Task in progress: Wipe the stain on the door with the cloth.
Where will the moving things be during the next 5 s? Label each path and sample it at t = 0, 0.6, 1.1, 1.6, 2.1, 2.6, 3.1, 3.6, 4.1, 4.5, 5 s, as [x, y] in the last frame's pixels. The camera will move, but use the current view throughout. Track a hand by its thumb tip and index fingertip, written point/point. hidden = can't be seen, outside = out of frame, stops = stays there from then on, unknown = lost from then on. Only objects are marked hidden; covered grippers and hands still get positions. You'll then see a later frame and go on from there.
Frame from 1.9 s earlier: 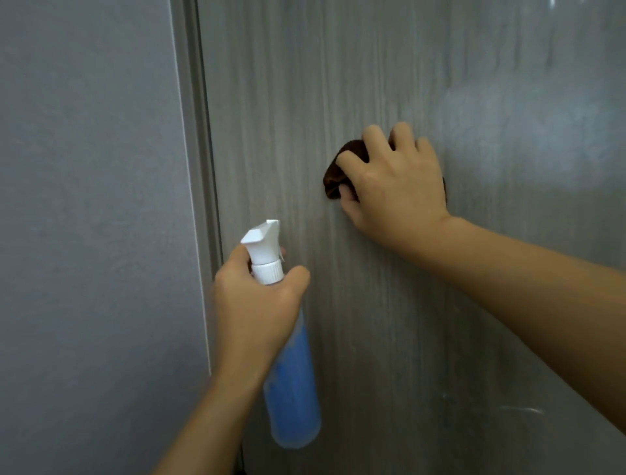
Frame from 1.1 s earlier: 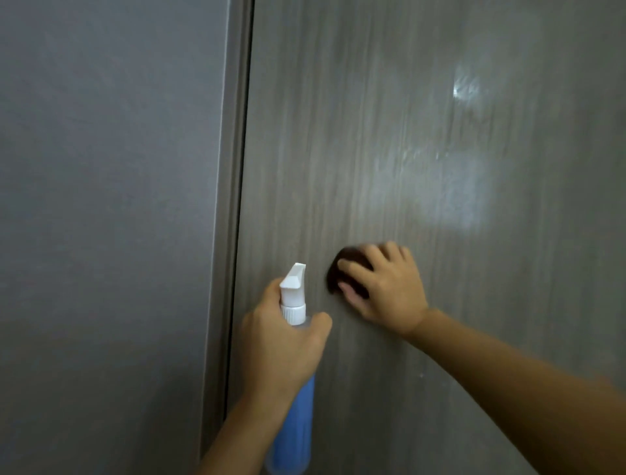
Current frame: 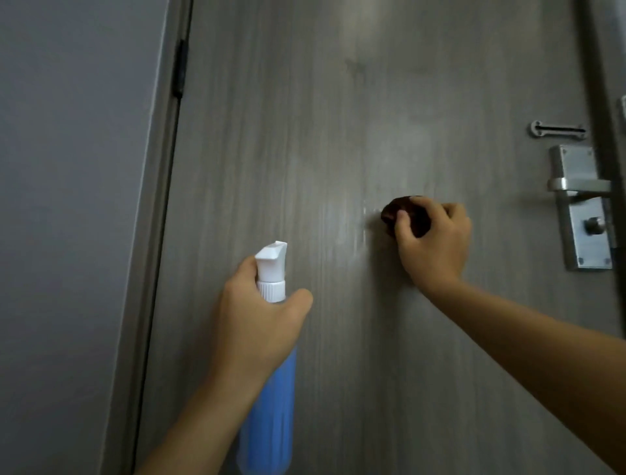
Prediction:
blue spray bottle with white nozzle: [277, 367] [331, 264] [326, 257] [268, 328] outside outside outside outside outside outside outside
dark brown cloth: [409, 216] [385, 189] [455, 179] [316, 268] [275, 319] [253, 284] [209, 335] [201, 444] [200, 434] [334, 378] [398, 455]
left hand: [299, 297]/[282, 289] [363, 198]/[345, 196] [361, 203]/[344, 199] [287, 257]/[276, 241] [197, 415]/[188, 387] outside/[154, 445] outside/[134, 456] outside outside outside outside
right hand: [403, 212]/[412, 201] [380, 196]/[391, 180] [451, 178]/[463, 171] [314, 281]/[310, 257] [271, 332]/[272, 304] [249, 296]/[257, 271] [210, 347]/[212, 316] [204, 472]/[189, 450] [201, 463]/[185, 446] [327, 389]/[335, 356] [384, 464]/[395, 428]

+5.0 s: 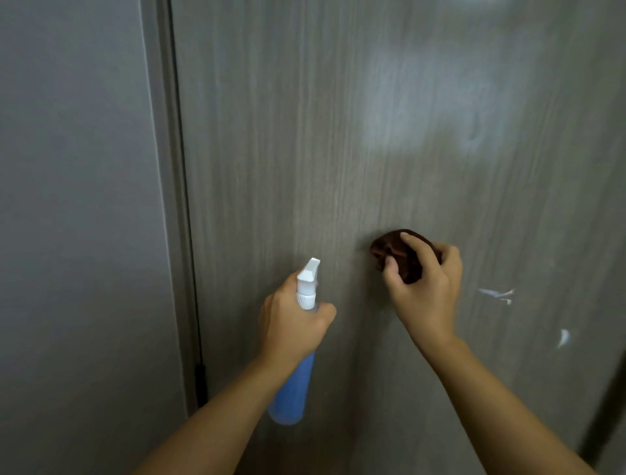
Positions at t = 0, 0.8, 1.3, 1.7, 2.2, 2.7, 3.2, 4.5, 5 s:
blue spray bottle with white nozzle: [299, 360] [359, 381] [388, 386] [444, 378] [486, 393] [530, 381] [525, 350] [498, 337] [477, 336]
dark brown cloth: [403, 255] [463, 252] [494, 258] [567, 262] outside outside [625, 269] [564, 252] [541, 271]
left hand: [323, 307]/[316, 286] [393, 333]/[385, 313] [427, 339]/[422, 316] [478, 334]/[464, 321] [522, 350]/[508, 336] [565, 343]/[552, 326] [551, 316]/[548, 298] [527, 291]/[520, 274] [508, 289]/[496, 271]
right hand: [389, 260]/[404, 235] [451, 253]/[469, 232] [484, 257]/[502, 237] [555, 259]/[580, 242] outside outside [614, 265]/outside [556, 253]/[580, 239] [530, 273]/[554, 262]

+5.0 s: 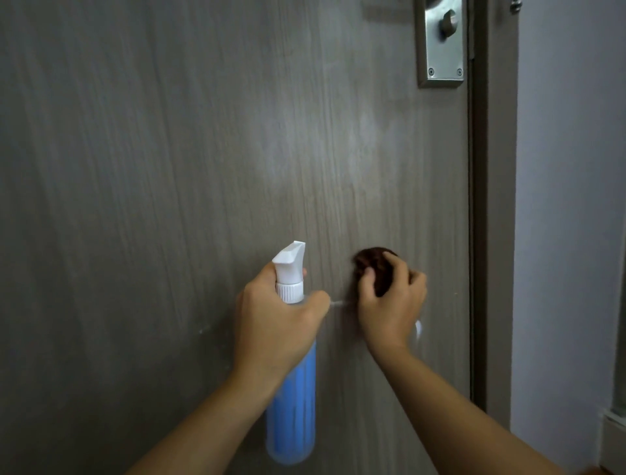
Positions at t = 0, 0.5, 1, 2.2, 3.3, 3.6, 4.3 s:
blue spray bottle with white nozzle: [296, 364] [246, 398] [213, 432] [122, 466] [87, 461] [91, 458] [96, 458]
dark brown cloth: [376, 268] [384, 268] [378, 292] [271, 313] [205, 350] [234, 260] [244, 312]
left hand: [316, 298]/[307, 281] [268, 325]/[257, 312] [237, 363]/[230, 348] [152, 387]/[147, 356] [110, 379]/[112, 346] [114, 378]/[114, 351] [123, 377]/[123, 352]
right hand: [367, 273]/[384, 257] [376, 266]/[393, 260] [369, 290]/[389, 282] [259, 318]/[277, 296] [203, 361]/[203, 330] [222, 267]/[234, 241] [241, 321]/[247, 293]

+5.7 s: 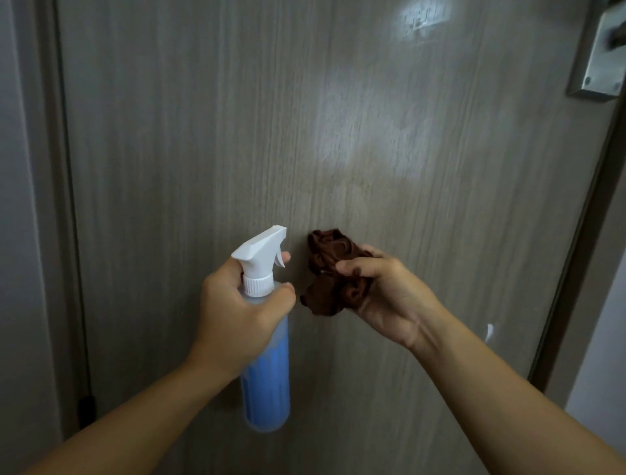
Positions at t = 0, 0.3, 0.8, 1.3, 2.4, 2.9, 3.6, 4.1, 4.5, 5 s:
blue spray bottle with white nozzle: [268, 345] [262, 340] [260, 338] [255, 338] [239, 346] [247, 348] [209, 379] [209, 386] [184, 397] [154, 396]
dark brown cloth: [335, 273] [361, 271] [383, 266] [387, 259] [352, 296] [361, 277] [306, 320] [280, 338] [303, 246] [286, 263]
left hand: [286, 287]/[288, 258] [278, 278]/[278, 243] [279, 278]/[280, 246] [277, 280]/[275, 251] [260, 293]/[265, 265] [265, 295]/[259, 275] [229, 325]/[232, 297] [232, 330]/[232, 305] [210, 336]/[211, 311] [181, 334]/[180, 308]
right hand: [334, 275]/[331, 253] [346, 261]/[369, 236] [384, 264]/[399, 238] [365, 267]/[402, 233] [343, 312]/[360, 272] [339, 286]/[372, 255] [305, 343]/[299, 305] [283, 359]/[271, 322] [280, 255]/[305, 223] [274, 265]/[283, 237]

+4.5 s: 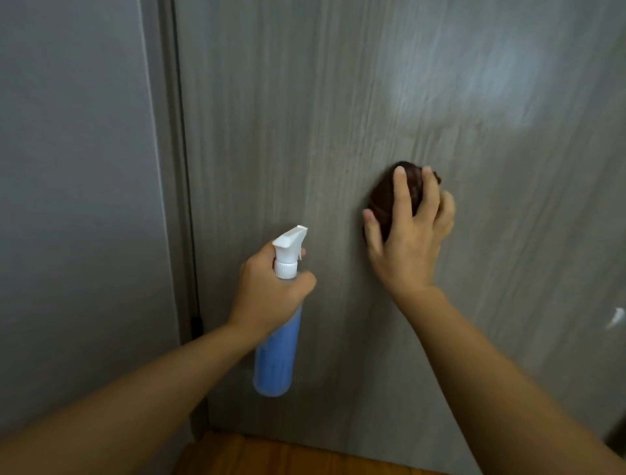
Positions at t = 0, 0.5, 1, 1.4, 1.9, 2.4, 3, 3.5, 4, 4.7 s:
blue spray bottle with white nozzle: [282, 328] [256, 323] [231, 335] [217, 361] [206, 346] [196, 351] [192, 356] [190, 362] [181, 401] [181, 416]
dark brown cloth: [399, 198] [380, 214] [293, 250] [299, 171] [293, 203] [294, 225] [284, 265] [255, 275] [247, 201] [265, 312]
left hand: [304, 278]/[304, 256] [277, 273]/[277, 250] [253, 280]/[248, 260] [252, 301]/[250, 287] [229, 285]/[228, 271] [221, 288]/[215, 275] [215, 292]/[211, 277] [213, 299]/[208, 284] [217, 333]/[209, 309] [215, 347]/[208, 322]
right hand: [373, 206]/[404, 171] [366, 216]/[378, 186] [285, 264]/[280, 240] [287, 180]/[294, 149] [282, 210]/[286, 180] [280, 229]/[283, 202] [275, 272]/[270, 250] [248, 290]/[241, 266] [235, 212]/[237, 178] [262, 324]/[253, 302]

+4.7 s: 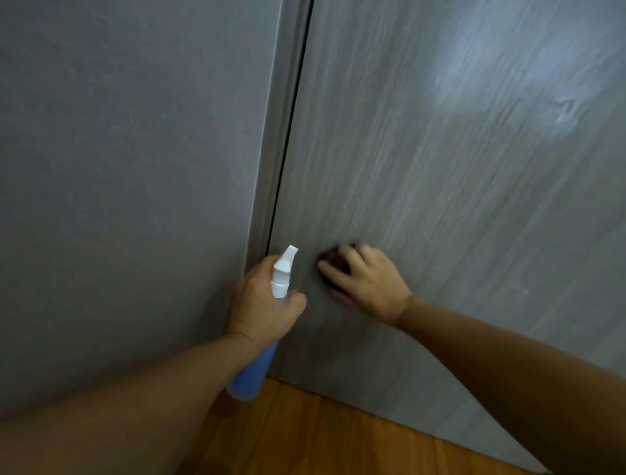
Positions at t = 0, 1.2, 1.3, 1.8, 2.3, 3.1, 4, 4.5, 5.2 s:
blue spray bottle with white nozzle: [262, 350] [344, 373] [346, 372] [386, 378] [396, 350] [371, 325] [371, 331] [370, 345] [405, 344]
dark brown cloth: [337, 267] [559, 299] [568, 311] [616, 304] [565, 317] [420, 300] [554, 309] [428, 326] [552, 320]
left hand: [296, 291]/[290, 267] [394, 338]/[391, 311] [396, 340]/[393, 312] [432, 348]/[426, 318] [430, 316]/[436, 286] [398, 289]/[397, 264] [397, 297]/[403, 269] [393, 312]/[405, 288] [434, 316]/[445, 290]
right hand: [333, 278]/[327, 255] [552, 291]/[576, 263] [560, 305]/[579, 274] [621, 292]/outside [521, 308]/[574, 298] [386, 299]/[420, 277] [544, 299]/[586, 294] [404, 333]/[430, 306] [540, 311]/[583, 310]

